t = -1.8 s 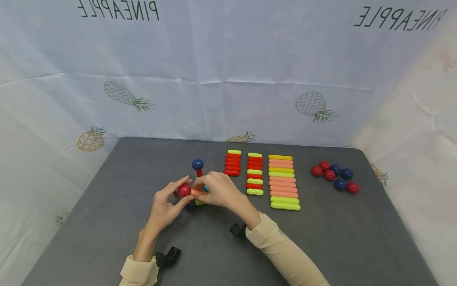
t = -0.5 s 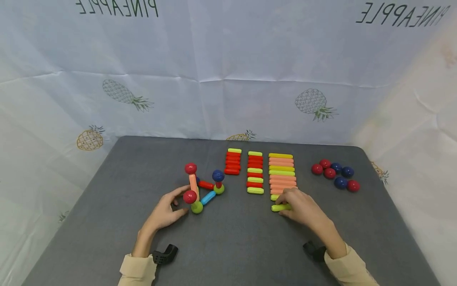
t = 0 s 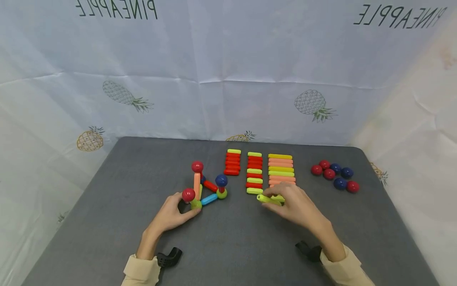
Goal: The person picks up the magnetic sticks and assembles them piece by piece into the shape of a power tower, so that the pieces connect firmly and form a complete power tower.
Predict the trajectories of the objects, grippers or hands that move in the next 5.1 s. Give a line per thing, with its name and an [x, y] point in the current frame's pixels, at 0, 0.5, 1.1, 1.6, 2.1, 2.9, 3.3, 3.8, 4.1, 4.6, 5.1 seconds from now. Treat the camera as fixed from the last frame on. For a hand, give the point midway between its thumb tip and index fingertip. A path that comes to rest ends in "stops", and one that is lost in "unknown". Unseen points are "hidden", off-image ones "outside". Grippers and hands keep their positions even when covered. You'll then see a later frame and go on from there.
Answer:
magnetic stick-and-ball tower: [204, 189] [207, 201] [205, 199] [212, 199] [204, 212] [208, 202] [207, 202] [202, 201] [202, 201] [204, 200] [211, 201]
long salmon magnetic stick: [197, 184] [201, 186] [207, 189] [207, 189] [209, 201] [215, 194] hidden hidden hidden hidden [217, 193]
long lime magnetic stick: [269, 200] [204, 197] [210, 204] [214, 206] [197, 206] [203, 196] [202, 196] [203, 189] stops
long lime magnetic stick: [280, 198] [280, 198] [280, 198] [280, 198] [282, 199] [272, 195] [211, 187] [203, 206] [205, 207] [209, 205] [212, 208]
left hand: [196, 209] [201, 214] [196, 210] [201, 215] [190, 202] [202, 213] [202, 214] [200, 219] [196, 214] [191, 208] [198, 220]
right hand: [262, 205] [199, 203] [205, 209] [218, 195] [279, 208] [267, 197] [210, 187] [198, 207] [200, 209] [201, 208] [225, 174]

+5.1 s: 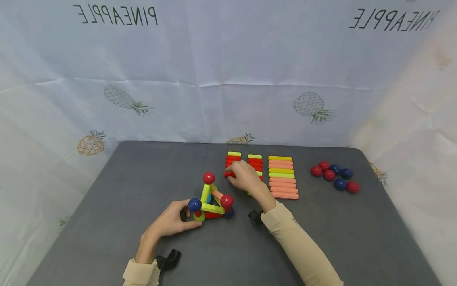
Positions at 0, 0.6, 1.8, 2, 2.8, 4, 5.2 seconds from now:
short red magnetic stick: [229, 174] [228, 179] [222, 186] [221, 190] [219, 192] [218, 194] hidden
short red magnetic stick: [232, 170] [232, 170] [232, 170] [232, 170] [232, 170] [230, 171] [208, 202]
left hand: [199, 222] [198, 223] [198, 223] [199, 222] [208, 203] [205, 208] [199, 203]
right hand: [225, 176] [227, 181] [220, 187] [218, 188] [221, 182] [230, 174] [201, 206]

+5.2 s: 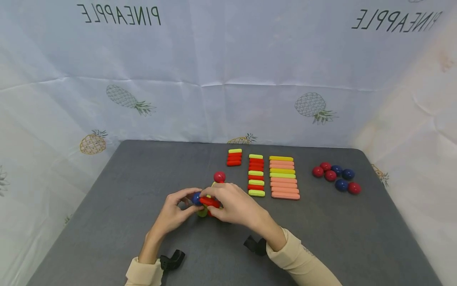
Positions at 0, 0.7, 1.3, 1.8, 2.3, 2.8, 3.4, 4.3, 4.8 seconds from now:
magnetic stick-and-ball tower: [209, 202] [210, 202] [217, 201] [217, 212] stops
long lime magnetic stick: hidden [214, 187] [214, 191] [217, 201] stops
long lime magnetic stick: hidden hidden [217, 209] [207, 216] [210, 207] stops
short red magnetic stick: hidden hidden [226, 190] [224, 211] stops
short red magnetic stick: [233, 164] [233, 164] [232, 165] [232, 166] [221, 171] [220, 187] [220, 193] stops
short red magnetic stick: [234, 159] [234, 159] [234, 159] [234, 159] [234, 159] [234, 159] [234, 159] [231, 159] [230, 169]
left hand: [200, 202] [199, 202] [206, 209] [207, 208] [205, 202] [200, 192] [203, 194] [203, 196] [205, 199]
right hand: [203, 205] [208, 206] [220, 174] [230, 169] [219, 176] [219, 191] [217, 195] [231, 162] [229, 171]

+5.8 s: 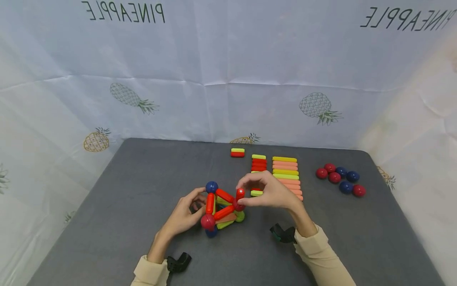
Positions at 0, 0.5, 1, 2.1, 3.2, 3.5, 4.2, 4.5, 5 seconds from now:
short red magnetic stick: [238, 155] [238, 155] [236, 156] [207, 169] [209, 179] [208, 179] [209, 179] [209, 179] [207, 176]
short lime magnetic stick: [238, 150] [238, 150] [238, 150] [238, 150] [238, 150] [236, 151] [228, 164] [223, 145] [206, 192]
left hand: [208, 201] [208, 201] [206, 201] [206, 196] [207, 198] [206, 197] [207, 197] [206, 197] [194, 223]
right hand: [238, 199] [234, 159] [235, 161] [206, 171] [234, 150] [237, 153] [225, 167] [222, 150] [205, 195]

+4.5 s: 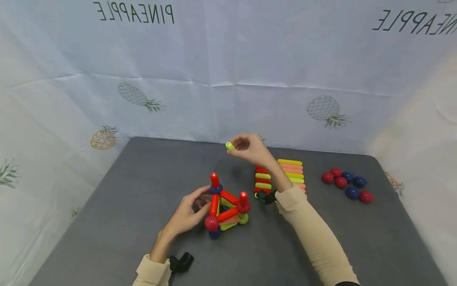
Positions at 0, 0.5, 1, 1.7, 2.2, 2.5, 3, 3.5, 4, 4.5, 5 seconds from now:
short red magnetic stick: [228, 214] [228, 216] [225, 216] [223, 214] [220, 210] stops
short red magnetic stick: [214, 205] [215, 210] [216, 206] [217, 200] [215, 195] stops
short red magnetic stick: [243, 199] [244, 196] [245, 193] [241, 200] [238, 204] stops
short red magnetic stick: [215, 180] [214, 177] [216, 180] [221, 178] [227, 175] stops
short lime magnetic stick: [230, 147] [214, 193] [210, 214] [206, 212] [201, 199] stops
blue magnetic ball: [352, 193] [352, 193] [352, 193] [352, 193] [351, 189] [351, 188] [347, 187] [272, 177] [239, 195] stops
left hand: [211, 198] [199, 224] [209, 228] [209, 222] [205, 209] stops
right hand: [228, 152] [211, 197] [204, 219] [219, 212] [342, 175] [348, 189] [344, 186] [269, 180] [233, 202] [256, 193] [365, 189]

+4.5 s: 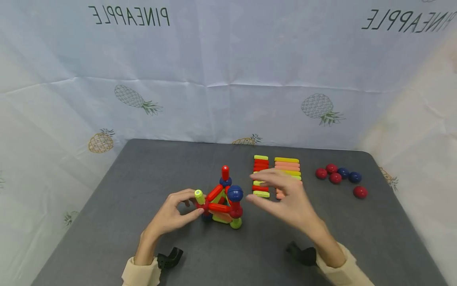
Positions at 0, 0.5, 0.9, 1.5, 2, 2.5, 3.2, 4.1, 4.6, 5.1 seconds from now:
magnetic stick-and-ball tower: [221, 206] [221, 206] [221, 206] [220, 207] [220, 206] [220, 207] [221, 207] [221, 207] [220, 208] [216, 214]
red magnetic ball: [361, 192] [360, 191] [360, 191] [298, 159] [224, 162] stops
red magnetic ball: [321, 173] [321, 173] [321, 173] [321, 173] [321, 173] [321, 173] hidden [309, 166] [225, 172] [196, 190]
right hand: [253, 189] [361, 184] [362, 194] [298, 161] [222, 165] [220, 168] [307, 155] [307, 166] [223, 173] [188, 197]

